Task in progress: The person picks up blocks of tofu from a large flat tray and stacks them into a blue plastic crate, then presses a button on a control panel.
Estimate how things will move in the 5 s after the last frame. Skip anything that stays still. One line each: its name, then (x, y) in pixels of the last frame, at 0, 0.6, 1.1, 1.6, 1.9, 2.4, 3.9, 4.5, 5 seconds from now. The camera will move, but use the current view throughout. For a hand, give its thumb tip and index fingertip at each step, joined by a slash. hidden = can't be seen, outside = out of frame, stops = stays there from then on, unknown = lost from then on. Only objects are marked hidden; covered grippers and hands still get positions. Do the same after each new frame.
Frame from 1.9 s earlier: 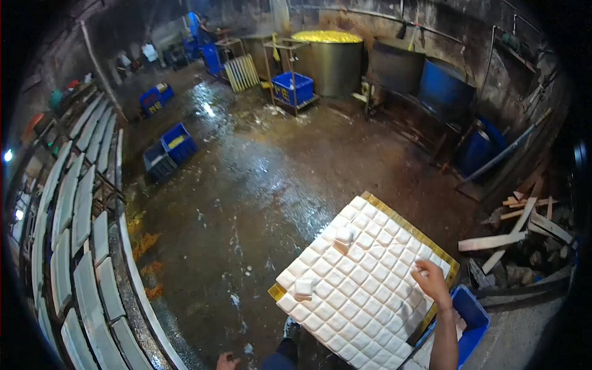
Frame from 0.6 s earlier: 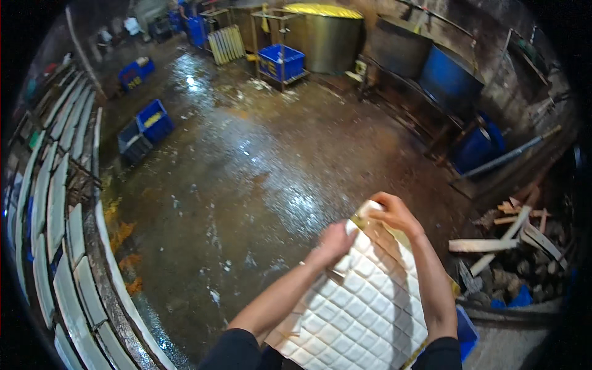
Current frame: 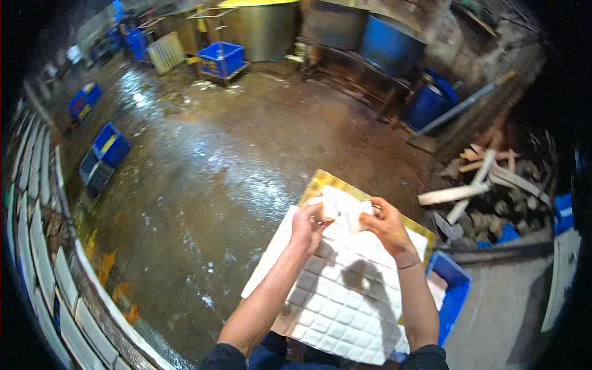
white tofu blocks: (360, 216) (454, 278) (435, 316) (419, 318) (428, 319) hidden hidden hidden hidden
white tofu blocks: hidden hidden hidden hidden hidden hidden (308, 232) (320, 255) (421, 254)
white tofu blocks: (315, 234) (315, 234) (315, 234) (315, 234) (315, 234) (315, 234) (288, 231) (296, 236) (328, 248)
left hand: (321, 203)/(321, 193) (433, 252)/(447, 255) (402, 318)/(399, 307) (323, 357)/(315, 347) (243, 362)/(228, 356) (241, 365)/(230, 359) (295, 232)/(289, 225) (302, 238)/(295, 226) (317, 244)/(305, 227)
right hand: (362, 217)/(363, 203) (440, 285)/(443, 257) (428, 316)/(432, 311) (415, 317)/(412, 319) (423, 318)/(422, 315) (373, 260)/(370, 248) (312, 241)/(300, 232) (328, 256)/(319, 248) (421, 261)/(416, 240)

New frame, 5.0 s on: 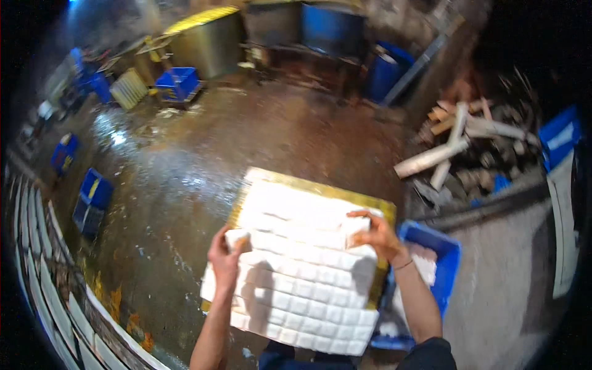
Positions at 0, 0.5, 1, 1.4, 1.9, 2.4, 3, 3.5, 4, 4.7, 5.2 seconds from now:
white tofu blocks: (357, 230) (405, 263) (374, 277) (390, 277) (390, 277) hidden hidden hidden hidden hidden hidden
white tofu blocks: (237, 240) (371, 299) (394, 310) (410, 295) (397, 279) hidden hidden hidden hidden hidden hidden
white tofu blocks: (367, 318) (367, 318) (367, 318) (367, 318) (367, 318) (367, 318) (365, 320) (369, 324) (355, 336) (376, 321) (402, 275)
left hand: (243, 240)/(231, 227) (356, 304)/(348, 292) (382, 317)/(373, 305) (402, 297)/(393, 291) (394, 295)/(386, 278) (337, 322)/(326, 307) (340, 358)/(340, 351) (343, 364)/(338, 354) (353, 359)/(352, 347) (349, 363)/(347, 349) (303, 367)/(294, 359)
right hand: (356, 238)/(349, 216) (403, 263)/(403, 258) (377, 271)/(377, 273) (419, 285)/(402, 276) (390, 270)/(391, 272) (397, 267)/(400, 263) (362, 328)/(365, 313) (366, 329)/(365, 315) (353, 345)/(359, 323) (380, 328)/(376, 312) (397, 274)/(403, 268)

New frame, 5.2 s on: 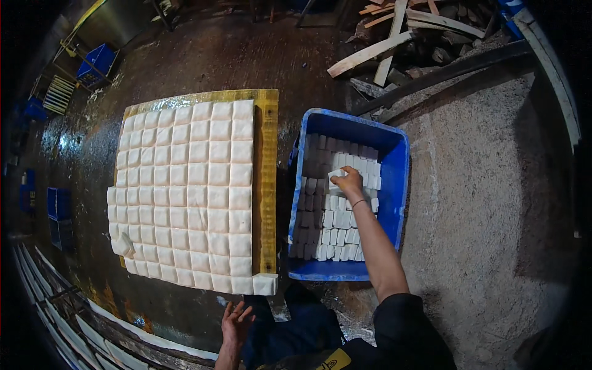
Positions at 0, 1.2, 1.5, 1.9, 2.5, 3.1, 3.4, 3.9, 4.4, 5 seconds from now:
white tofu blocks: (265, 285) (263, 293) (263, 298) (243, 292) (237, 282) (315, 256) (356, 188) (347, 189) hidden hidden
left hand: (236, 310)/(231, 301) (255, 294)/(266, 284) (247, 303)/(261, 295) (194, 299)/(199, 290) (180, 295)/(189, 287) (206, 291)/(216, 279) (255, 291)/(262, 277) (299, 272)/(299, 256) (404, 193)/(408, 164) unknown
right hand: (329, 180)/(337, 171) (268, 299)/(266, 282) (265, 300)/(268, 284) (243, 295)/(245, 282) (234, 283)/(261, 274) (311, 259)/(324, 239) (354, 190)/(359, 184) (353, 174)/(353, 179) (354, 231)/(360, 214) (395, 260)/(400, 248)

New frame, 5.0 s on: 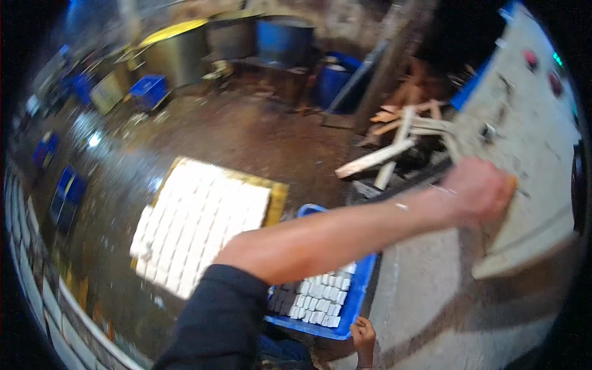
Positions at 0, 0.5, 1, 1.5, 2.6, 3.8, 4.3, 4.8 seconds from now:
white tofu blocks: (262, 194) (262, 194) (260, 204) (260, 201) (258, 222) (337, 273) hidden hidden
white tofu blocks: hidden (247, 242) (247, 242) (247, 242) (247, 242) (247, 242) (247, 242) (249, 229)
left hand: (494, 196)/(489, 196) (360, 251)/(355, 250) (210, 289)/(212, 288) (200, 284)/(202, 283) (214, 284)/(216, 282) (327, 279)/(330, 265) (324, 302)/(327, 283) (286, 310)/(289, 297)
right hand: (349, 327)/(356, 319) (295, 261)/(302, 251) (259, 208)/(263, 198) (259, 206)/(261, 195) (255, 228)/(255, 218) (337, 271)/(341, 268) (301, 235)/(305, 226) (247, 236)/(253, 223)

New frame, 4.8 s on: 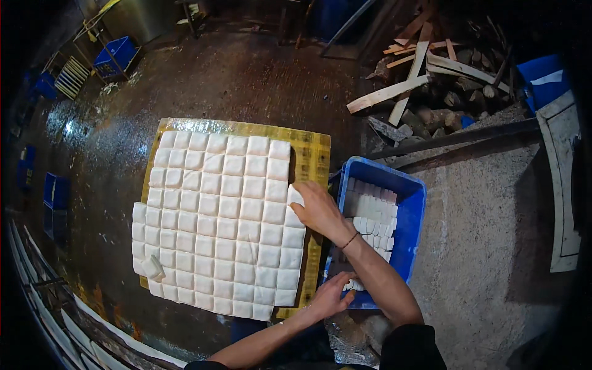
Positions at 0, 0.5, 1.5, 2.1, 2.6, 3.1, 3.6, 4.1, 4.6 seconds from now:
white tofu blocks: (296, 195) (294, 195) (389, 230) hidden hidden hidden hidden hidden hidden
white tofu blocks: (279, 150) (279, 150) (279, 150) (279, 150) (281, 149) (284, 155) (261, 145) (257, 152) (340, 156)
left hand: (353, 292)/(354, 274) (359, 276)/(358, 260) (384, 236)/(382, 227) (395, 247)/(395, 223) (278, 281)/(274, 263) (192, 284)/(187, 272) (198, 285)/(193, 272) (203, 286)/(197, 273) (227, 281)/(223, 270)
right hand: (294, 205)/(297, 183) (292, 199)/(295, 181) (388, 230)/(389, 225) (411, 191)/(402, 186) (285, 150)/(287, 137) (285, 159)/(285, 145) (259, 148)/(264, 131) (255, 167)/(254, 145) (343, 163)/(335, 142)

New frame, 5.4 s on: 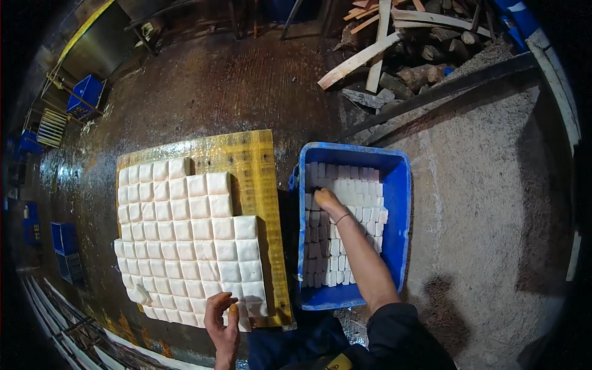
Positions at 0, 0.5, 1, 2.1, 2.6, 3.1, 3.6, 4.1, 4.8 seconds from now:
white tofu blocks: (245, 228) (245, 228) (247, 230) (246, 264) (304, 233) (341, 193) (332, 203) hidden hidden
left hand: (233, 307)/(228, 296) (233, 307)/(225, 295) (220, 316)/(214, 305) (220, 320)/(212, 309) (322, 301)/(324, 287) (350, 223)/(346, 212) (353, 240)/(348, 219) (300, 288)/(296, 272) (206, 311)/(195, 299)
right hand: (312, 191)/(317, 198) (263, 206)/(265, 194) (251, 234)/(250, 213) (249, 275)/(246, 236) (310, 243)/(296, 211) (335, 192)/(338, 186) (326, 190)/(334, 191) (265, 186)/(269, 173) (224, 189)/(226, 168)

